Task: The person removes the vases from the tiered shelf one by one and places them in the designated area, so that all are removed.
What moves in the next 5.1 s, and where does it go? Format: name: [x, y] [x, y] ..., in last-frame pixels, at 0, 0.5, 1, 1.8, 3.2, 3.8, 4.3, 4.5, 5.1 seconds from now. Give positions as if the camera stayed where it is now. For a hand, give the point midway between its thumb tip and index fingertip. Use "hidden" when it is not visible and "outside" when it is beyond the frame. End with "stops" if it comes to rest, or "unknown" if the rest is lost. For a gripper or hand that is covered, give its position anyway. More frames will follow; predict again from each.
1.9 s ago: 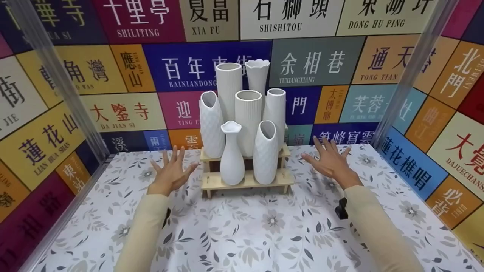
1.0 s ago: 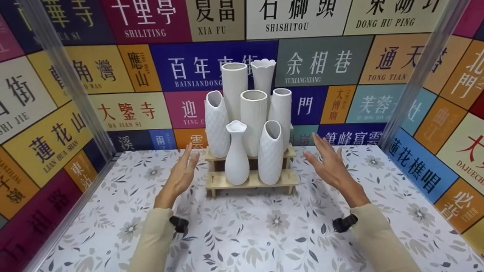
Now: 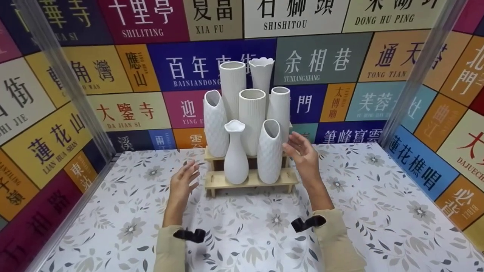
white diamond-textured vase with slanted mouth: [270, 152] [270, 152] [270, 152] [271, 152] [317, 141] [336, 145] [346, 150] [347, 149] [351, 145]
left hand: [199, 161] [205, 174] [211, 180] stops
right hand: [294, 136] [283, 144] [279, 148] [278, 151] [325, 140] [343, 141] [353, 146] [355, 145] [360, 142]

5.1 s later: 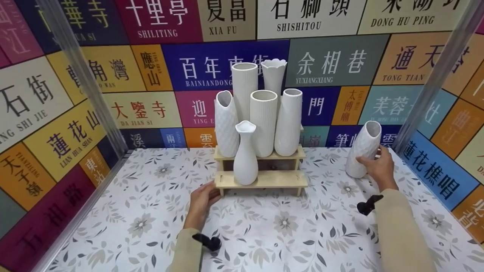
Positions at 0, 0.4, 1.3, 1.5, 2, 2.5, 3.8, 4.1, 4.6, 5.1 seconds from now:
white bulb vase with narrow neck and flared lip: [246, 155] [246, 155] [246, 155] [246, 155] [246, 155] [246, 155] [245, 155] [247, 158] [271, 154] [303, 153]
right hand: [373, 147] [373, 148] [340, 125] [321, 128] [284, 140] [263, 153] [251, 160] [253, 163] [277, 159] [309, 159]

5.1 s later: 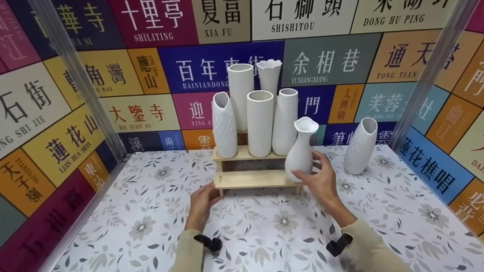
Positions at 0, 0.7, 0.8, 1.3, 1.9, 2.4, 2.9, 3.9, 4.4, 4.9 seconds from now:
white bulb vase with narrow neck and flared lip: [300, 152] [330, 153] [332, 153] [335, 153] [338, 152] [338, 149] stops
right hand: [307, 157] [335, 157] [337, 156] [341, 156] [343, 155] [342, 153] [343, 153] [323, 127] [302, 125] [295, 125]

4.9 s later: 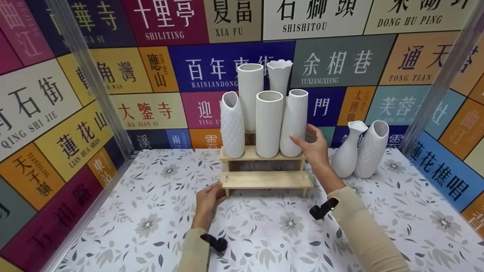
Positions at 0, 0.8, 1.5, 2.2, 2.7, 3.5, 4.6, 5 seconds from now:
white tapered vase with round mouth: [294, 123] [294, 123] [306, 135] [347, 138] [376, 142] [397, 161] stops
right hand: [304, 127] [301, 127] [313, 139] [352, 141] [381, 145] [400, 165] stops

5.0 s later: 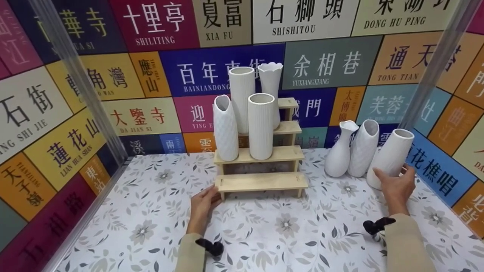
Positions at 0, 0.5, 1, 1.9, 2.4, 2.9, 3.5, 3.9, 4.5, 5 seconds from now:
white ribbed cylindrical vase: [261, 126] [261, 126] [261, 126] [261, 126] [261, 126] [261, 126] [261, 127] [264, 129] [282, 134] [312, 143]
right hand: [394, 162] [396, 162] [411, 140] [328, 116] [290, 122] [273, 125] [267, 125] [270, 127] [288, 134] [319, 144]

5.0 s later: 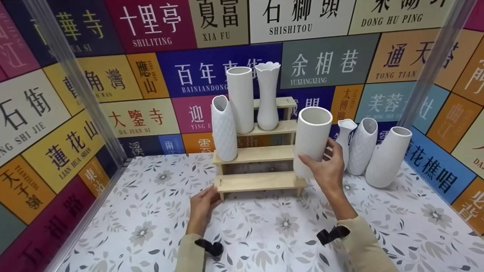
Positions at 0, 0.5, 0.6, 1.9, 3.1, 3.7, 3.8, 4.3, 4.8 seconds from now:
white ribbed cylindrical vase: [311, 142] [339, 144] [342, 145] [363, 161] stops
right hand: [318, 143] [343, 145] [346, 146] [369, 161] [376, 158] [374, 158] [376, 156] [377, 138] [343, 135]

